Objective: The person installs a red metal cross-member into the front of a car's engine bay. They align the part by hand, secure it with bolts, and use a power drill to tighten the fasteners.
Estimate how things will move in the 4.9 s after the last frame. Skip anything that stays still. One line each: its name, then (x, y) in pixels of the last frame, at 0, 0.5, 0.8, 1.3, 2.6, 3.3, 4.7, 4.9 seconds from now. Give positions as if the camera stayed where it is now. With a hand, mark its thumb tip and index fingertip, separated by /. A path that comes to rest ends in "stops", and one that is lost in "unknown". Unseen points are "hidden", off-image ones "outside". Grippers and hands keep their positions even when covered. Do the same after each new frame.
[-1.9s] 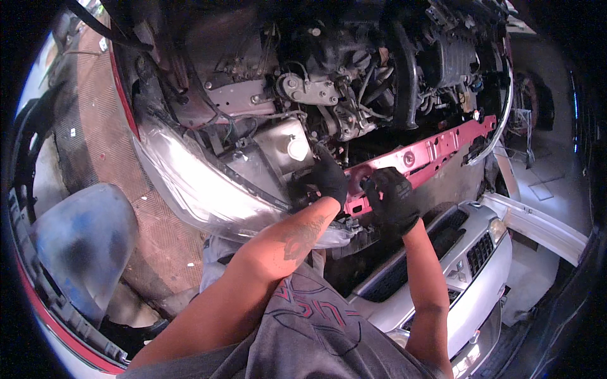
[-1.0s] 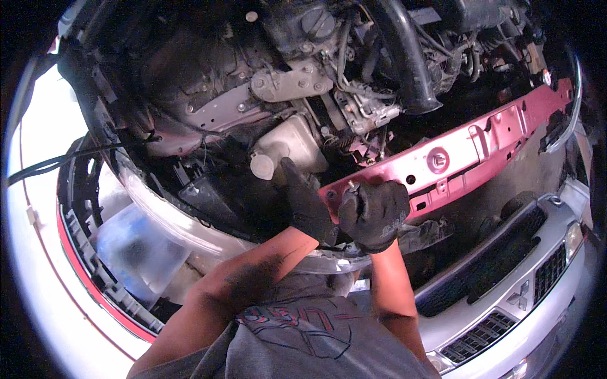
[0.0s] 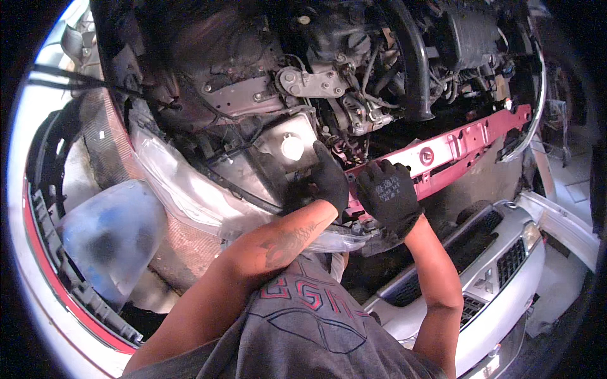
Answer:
left hand: (323, 149)/(325, 156) (346, 149)/(335, 140) (338, 146)/(342, 144) (343, 147)/(345, 142) (339, 145)/(347, 143) (339, 147)/(351, 143) (345, 144)/(350, 143) (340, 145)/(346, 143)

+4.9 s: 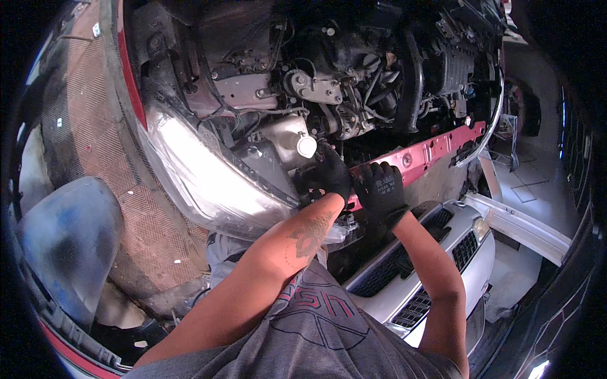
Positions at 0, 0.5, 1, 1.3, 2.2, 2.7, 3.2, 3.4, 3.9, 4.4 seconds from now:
left hand: (326, 147)/(328, 145) (322, 144)/(323, 144) (310, 142)/(337, 141) (304, 143)/(332, 152) (317, 135)/(321, 146) (311, 137)/(314, 152) (319, 134)/(317, 146) (320, 135)/(319, 148) (322, 135)/(324, 149) (320, 136)/(326, 150)
right hand: (360, 186)/(361, 176) (360, 169)/(362, 156) (361, 167)/(362, 158) (359, 171)/(361, 161) (355, 171)/(360, 160) (358, 168)/(361, 161) (357, 182)/(356, 171) stops

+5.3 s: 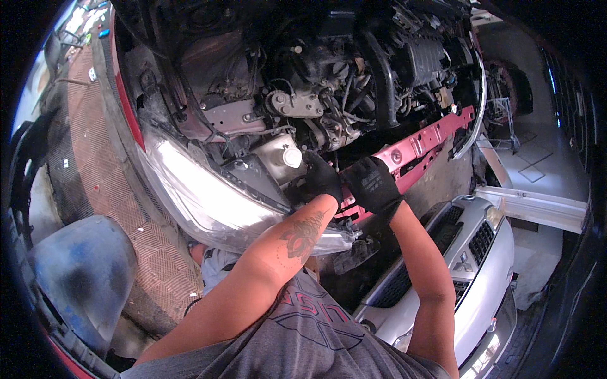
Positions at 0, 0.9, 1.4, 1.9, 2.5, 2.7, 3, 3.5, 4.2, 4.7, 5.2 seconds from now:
left hand: (307, 154)/(327, 162) (311, 154)/(320, 157) (315, 155)/(327, 160) (321, 154)/(316, 158) (326, 158)/(310, 158) (328, 160)/(307, 157) (330, 162)/(310, 161) (317, 159)/(308, 169) (314, 159)/(308, 165) (316, 159)/(312, 162) (320, 163)/(313, 165)

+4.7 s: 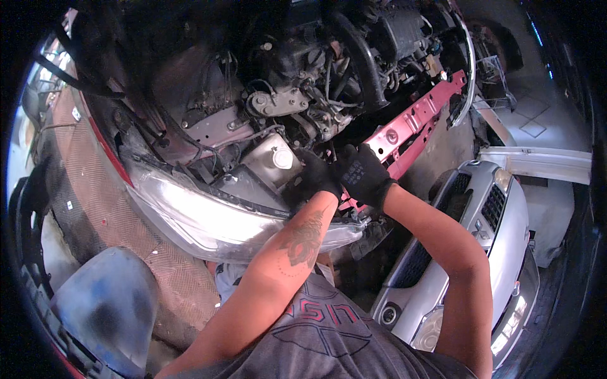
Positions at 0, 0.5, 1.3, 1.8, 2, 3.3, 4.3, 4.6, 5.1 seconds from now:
left hand: (312, 153)/(308, 156) (317, 156)/(311, 159) (303, 155)/(295, 152) (291, 139)/(303, 142) (273, 127)/(292, 122) (289, 151)/(314, 144) (286, 171)/(310, 166) (287, 173)/(308, 169) (308, 143)/(322, 144)
right hand: (343, 175)/(343, 169) (345, 176)/(350, 171) (379, 226)/(381, 216) (304, 335)/(305, 333) (314, 319)/(312, 315) (333, 178)/(331, 165) (337, 196)/(327, 181) (332, 187)/(325, 177) (344, 155)/(340, 144)

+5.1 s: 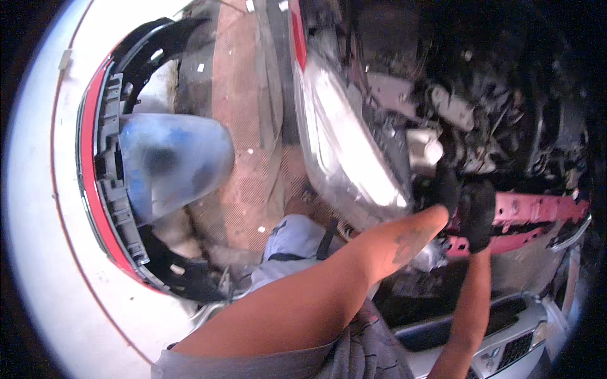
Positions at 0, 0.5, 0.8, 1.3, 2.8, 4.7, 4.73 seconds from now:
left hand: (446, 168)/(453, 178) (439, 178)/(459, 194) (424, 170)/(449, 187) (411, 176)/(431, 191) (421, 169)/(446, 196) (440, 173)/(422, 185) (436, 171)/(422, 182)
right hand: (463, 200)/(466, 189) (450, 208)/(455, 196) (448, 217)/(453, 198) (449, 218)/(449, 208) (454, 210)/(464, 206) (478, 198)/(487, 186) (479, 196)/(488, 184)

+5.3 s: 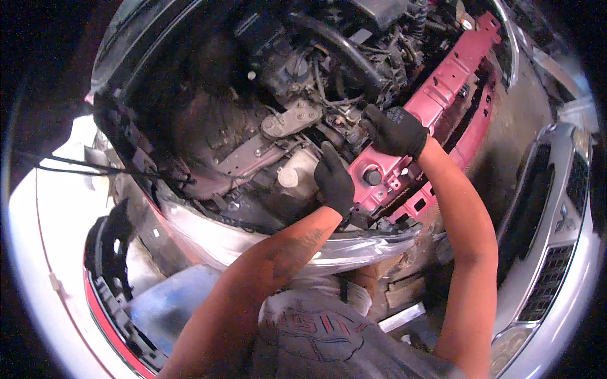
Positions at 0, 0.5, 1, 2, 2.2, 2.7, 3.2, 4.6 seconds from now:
left hand: (334, 152)/(329, 151) (351, 158)/(354, 149) (345, 164)/(345, 142) (332, 139)/(344, 139) (370, 165)/(368, 130) (367, 136)/(359, 106) (358, 135)/(345, 118) (360, 134)/(357, 147)
right hand: (370, 132)/(364, 110) (363, 124)/(363, 110) (389, 134)/(391, 127) (377, 149)/(386, 138) (369, 142)/(389, 125) (384, 133)/(400, 122) (380, 147)/(388, 141) (422, 152)/(426, 152)

